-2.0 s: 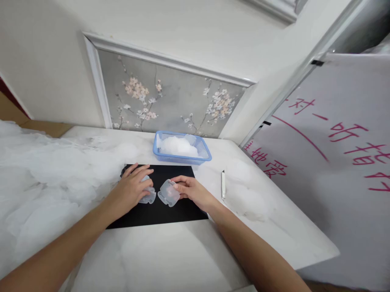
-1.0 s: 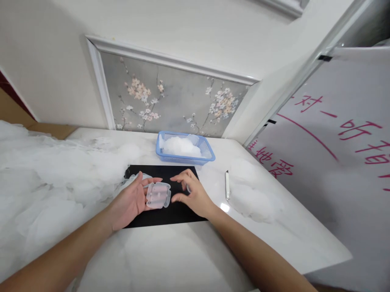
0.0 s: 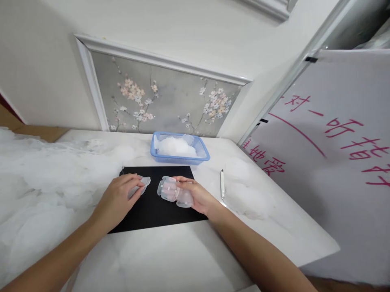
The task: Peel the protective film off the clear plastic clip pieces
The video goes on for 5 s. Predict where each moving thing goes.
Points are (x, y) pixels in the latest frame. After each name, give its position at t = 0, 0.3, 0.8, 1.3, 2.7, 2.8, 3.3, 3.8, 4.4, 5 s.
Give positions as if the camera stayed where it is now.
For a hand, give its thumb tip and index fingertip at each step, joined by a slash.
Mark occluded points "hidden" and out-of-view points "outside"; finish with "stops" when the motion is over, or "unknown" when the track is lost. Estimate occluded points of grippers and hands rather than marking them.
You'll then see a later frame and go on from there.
clear plastic clip piece: (185, 198) (185, 198) (179, 195) (188, 202) (187, 198) (180, 197) (190, 204) (191, 204) (193, 203) (189, 207)
clear plastic clip piece: (140, 186) (146, 191) (149, 195) (167, 199) hidden hidden hidden hidden hidden hidden
clear plastic clip piece: hidden hidden hidden (139, 187) (151, 195) (151, 195) (167, 195) (166, 196) (168, 195) hidden
clear plastic clip piece: hidden hidden hidden hidden hidden hidden (139, 186) (139, 186) (140, 192) (150, 194)
left hand: (147, 188)/(144, 190) (144, 178)/(141, 185) (141, 176)/(151, 180) (146, 200)/(145, 186) (142, 176)/(151, 182) (141, 176)/(152, 182) (134, 186)/(143, 185) (137, 187)/(136, 192) (140, 177)/(136, 179) (148, 191)/(151, 180)
right hand: (175, 183)/(172, 180) (176, 184)/(172, 179) (164, 204)/(163, 186) (172, 189)/(168, 187) (170, 190)/(181, 188) (164, 203)/(165, 190) (174, 187)/(170, 184) (172, 191)/(170, 187) (177, 188)/(176, 186) (204, 165)/(202, 163)

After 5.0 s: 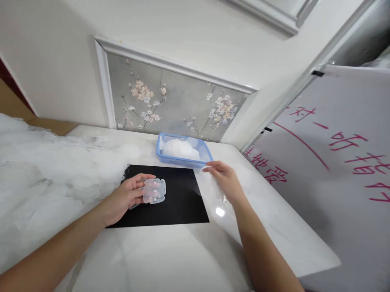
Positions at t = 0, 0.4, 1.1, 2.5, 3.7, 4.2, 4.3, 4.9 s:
clear plastic clip piece: (191, 207) (188, 210) (192, 206) (197, 208) (179, 200) (189, 206) (190, 207) (190, 202)
clear plastic clip piece: (154, 191) (161, 196) (167, 194) (171, 200) hidden hidden hidden hidden
clear plastic clip piece: hidden hidden (144, 184) (145, 188) (153, 192) (167, 194) (170, 196) hidden
clear plastic clip piece: hidden hidden hidden hidden hidden (134, 194) (135, 194) (149, 188)
left hand: (153, 188)/(156, 178) (158, 195)/(162, 183) (141, 183)/(146, 172) (141, 172)/(148, 175) (145, 171)/(157, 178) (144, 188)/(146, 180) (141, 193)/(144, 182) (148, 178)/(143, 183)
right hand: (208, 168)/(206, 166) (169, 192)/(167, 187) (175, 189)/(172, 188) (176, 193)/(179, 193) (167, 202)/(163, 188) (174, 185)/(177, 189) (176, 186)/(177, 188) (181, 177)/(185, 190)

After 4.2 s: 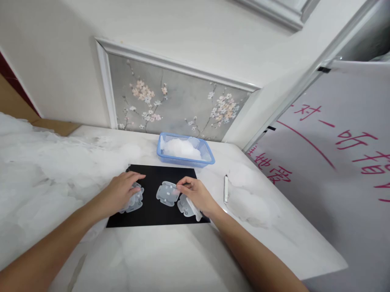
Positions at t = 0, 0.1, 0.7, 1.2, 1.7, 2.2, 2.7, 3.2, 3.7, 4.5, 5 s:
clear plastic clip piece: (190, 207) (191, 207) (191, 202) (177, 213) (195, 205) (192, 208) (178, 216) (195, 208) (190, 206) (187, 212) (192, 210)
clear plastic clip piece: (135, 194) (136, 194) (150, 188) (156, 194) (173, 184) (181, 200) hidden hidden hidden hidden hidden
clear plastic clip piece: hidden hidden hidden hidden (147, 184) (152, 188) (157, 195) (170, 187) (183, 200) hidden hidden
clear plastic clip piece: (131, 204) (131, 204) (131, 204) (131, 204) (131, 204) (131, 204) (131, 204) (134, 219) (148, 195) (170, 191) (169, 192)
left hand: (144, 188)/(147, 180) (142, 192)/(145, 182) (149, 179)/(144, 183) (152, 181)/(158, 182) (147, 179)/(149, 171) (140, 167)/(156, 170) (145, 170)/(163, 176) (135, 222)/(147, 204) (149, 176)/(151, 182) (129, 217)/(136, 200) (83, 224)/(100, 215)
right hand: (175, 185)/(178, 189) (177, 186)/(178, 188) (182, 177)/(186, 190) (167, 199)/(161, 193) (179, 181)/(176, 184) (180, 181)/(175, 186) (164, 204)/(160, 188) (180, 181)/(184, 195) (179, 184)/(192, 194) (173, 190)/(169, 188) (177, 191)/(172, 186)

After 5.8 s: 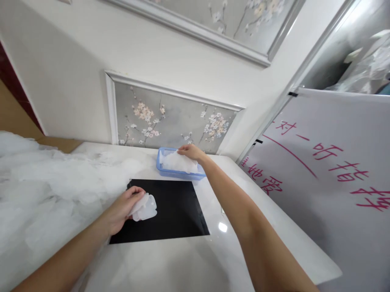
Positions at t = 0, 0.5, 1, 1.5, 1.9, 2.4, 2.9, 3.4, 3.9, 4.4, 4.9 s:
stack of clear plastic clip pieces: (144, 208) (149, 200) (157, 209) (146, 204) (148, 205) (148, 205) (148, 205) (150, 206) (157, 210) (150, 205) (151, 205)
clear plastic clip piece: hidden hidden hidden (175, 201) (176, 203) (175, 203) (175, 199) (176, 202) (183, 219) (190, 215) (187, 208)
clear plastic clip piece: hidden hidden hidden hidden hidden hidden hidden hidden (161, 211) (172, 206) (186, 206)
left hand: (149, 191)/(145, 195) (153, 201)/(149, 192) (163, 221)/(164, 195) (154, 201)/(151, 193) (150, 199)/(151, 190) (149, 205)/(153, 192) (149, 204)/(152, 192) (151, 204)/(153, 192) (159, 207)/(160, 194) (149, 190)/(156, 189) (144, 183)/(156, 188)
right hand: (177, 151)/(179, 154) (184, 143)/(181, 146) (161, 209)/(163, 204) (179, 193)/(176, 194) (186, 185)/(176, 192) (182, 189)/(175, 193) (178, 196)/(182, 201) (181, 190)/(178, 194) (167, 208)/(168, 207) (178, 192)/(181, 204) (181, 201)/(185, 194)

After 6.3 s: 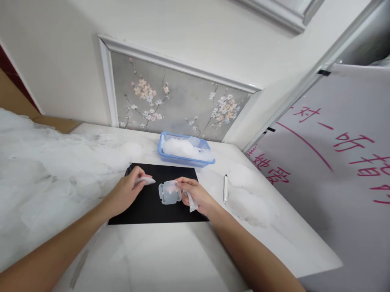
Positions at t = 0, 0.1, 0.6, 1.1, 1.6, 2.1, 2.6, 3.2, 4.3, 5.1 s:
clear plastic clip piece: (192, 202) (190, 202) (178, 209) (186, 202) (187, 200) (186, 207) (186, 212) (191, 208) (192, 202) (175, 207)
clear plastic clip piece: (145, 180) (147, 185) (156, 197) (165, 187) (168, 187) hidden hidden hidden hidden hidden
clear plastic clip piece: hidden hidden hidden (147, 193) (147, 193) (153, 194) (170, 196) (181, 193) (182, 190) hidden
clear plastic clip piece: hidden hidden hidden hidden hidden hidden hidden (123, 183) (149, 191) (155, 192)
left hand: (148, 181)/(143, 180) (150, 179)/(147, 176) (152, 174)/(164, 184) (149, 176)/(156, 178) (148, 175)/(156, 178) (148, 171)/(158, 175) (140, 187)/(144, 179) (135, 177)/(125, 179) (150, 176)/(155, 179) (145, 169)/(161, 177)
right hand: (176, 183)/(175, 184) (176, 181)/(174, 184) (165, 192)/(166, 192) (173, 185)/(175, 184) (176, 183)/(176, 182) (173, 189)/(175, 184) (173, 185)/(171, 188) (176, 185)/(174, 184) (182, 179)/(181, 183) (163, 202)/(161, 195)

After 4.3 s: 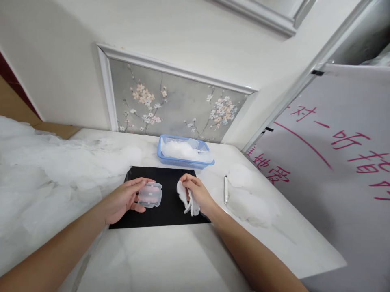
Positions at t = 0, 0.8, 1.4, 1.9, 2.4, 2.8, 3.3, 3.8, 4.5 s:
clear plastic clip piece: (193, 204) (175, 210) (192, 203) (180, 148) hidden hidden hidden hidden hidden
clear plastic clip piece: (150, 195) (155, 195) (170, 190) hidden hidden hidden hidden hidden hidden
stack of clear plastic clip pieces: hidden hidden (100, 217) (126, 194) (146, 195) (142, 190) (145, 191) (147, 186) (149, 190)
clear plastic clip piece: hidden hidden hidden hidden (150, 199) (165, 183) (167, 182) (170, 186) (168, 193)
left hand: (150, 180)/(155, 182) (145, 172)/(161, 180) (90, 219)/(97, 212) (129, 190)/(130, 184) (150, 192)/(152, 185) (146, 190)/(149, 179) (146, 193)/(151, 179) (147, 180)/(143, 182) (144, 172)/(152, 180)
right hand: (182, 182)/(181, 185) (164, 205)/(162, 198) (177, 181)/(178, 183) (175, 139)/(181, 139) (153, 188)/(157, 185) (170, 181)/(171, 178) (171, 183)/(175, 186) (182, 167)/(173, 173) (167, 184)/(171, 189)

